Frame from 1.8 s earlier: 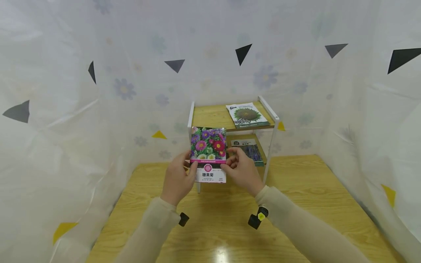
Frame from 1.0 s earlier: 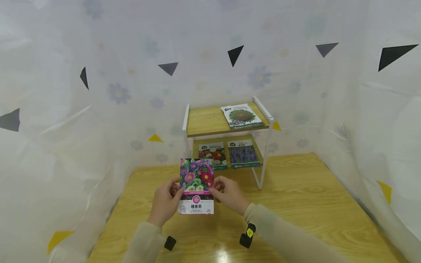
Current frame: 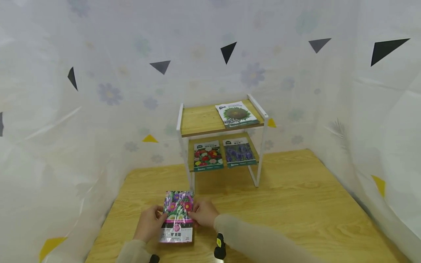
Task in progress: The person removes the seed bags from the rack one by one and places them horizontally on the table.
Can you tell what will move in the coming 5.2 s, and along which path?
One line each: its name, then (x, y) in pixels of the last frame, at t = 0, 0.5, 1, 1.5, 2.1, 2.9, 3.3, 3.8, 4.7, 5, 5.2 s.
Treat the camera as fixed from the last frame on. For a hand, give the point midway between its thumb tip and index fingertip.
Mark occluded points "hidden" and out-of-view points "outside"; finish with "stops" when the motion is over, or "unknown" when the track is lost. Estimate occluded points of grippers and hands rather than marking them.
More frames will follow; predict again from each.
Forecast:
pink and white aster seed bag: (178, 216) (175, 228) (175, 229) (176, 229) (175, 229) (174, 229) (171, 230) stops
left hand: (167, 213) (164, 226) (164, 229) (164, 229) (164, 230) (163, 229) (166, 216) (173, 200) (198, 160) (208, 143) (216, 132)
right hand: (192, 216) (189, 227) (190, 230) (190, 230) (191, 229) (190, 228) (193, 223) (216, 199) (251, 146) (254, 131) (254, 122)

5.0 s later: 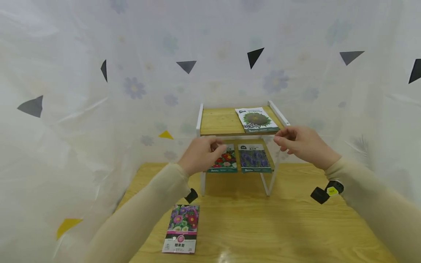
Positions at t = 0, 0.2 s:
left hand: (228, 146) (237, 136)
right hand: (276, 138) (276, 129)

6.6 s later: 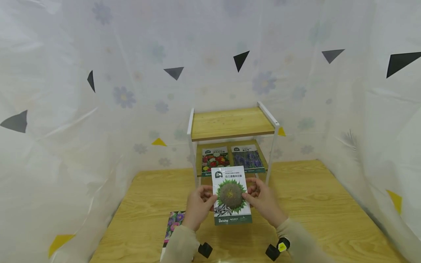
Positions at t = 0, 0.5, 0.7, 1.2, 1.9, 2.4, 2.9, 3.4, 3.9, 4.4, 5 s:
white sunflower seed bag: (231, 194) (230, 213) (230, 216) (228, 223) (220, 232) (219, 235) stops
left hand: (218, 192) (217, 211) (217, 214) (217, 219) (211, 228) (209, 231) (209, 232) (209, 232) (209, 231) (209, 230) (208, 221)
right hand: (246, 187) (243, 205) (243, 208) (240, 213) (231, 223) (229, 227) (229, 228) (230, 227) (230, 227) (230, 227) (233, 224)

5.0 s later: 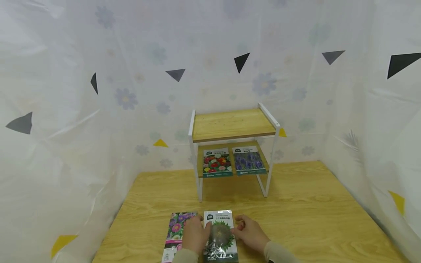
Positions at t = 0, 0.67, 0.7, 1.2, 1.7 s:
left hand: (209, 221) (203, 199) (203, 198) (209, 179) (218, 165)
right hand: (234, 225) (240, 209) (240, 208) (238, 185) (233, 164)

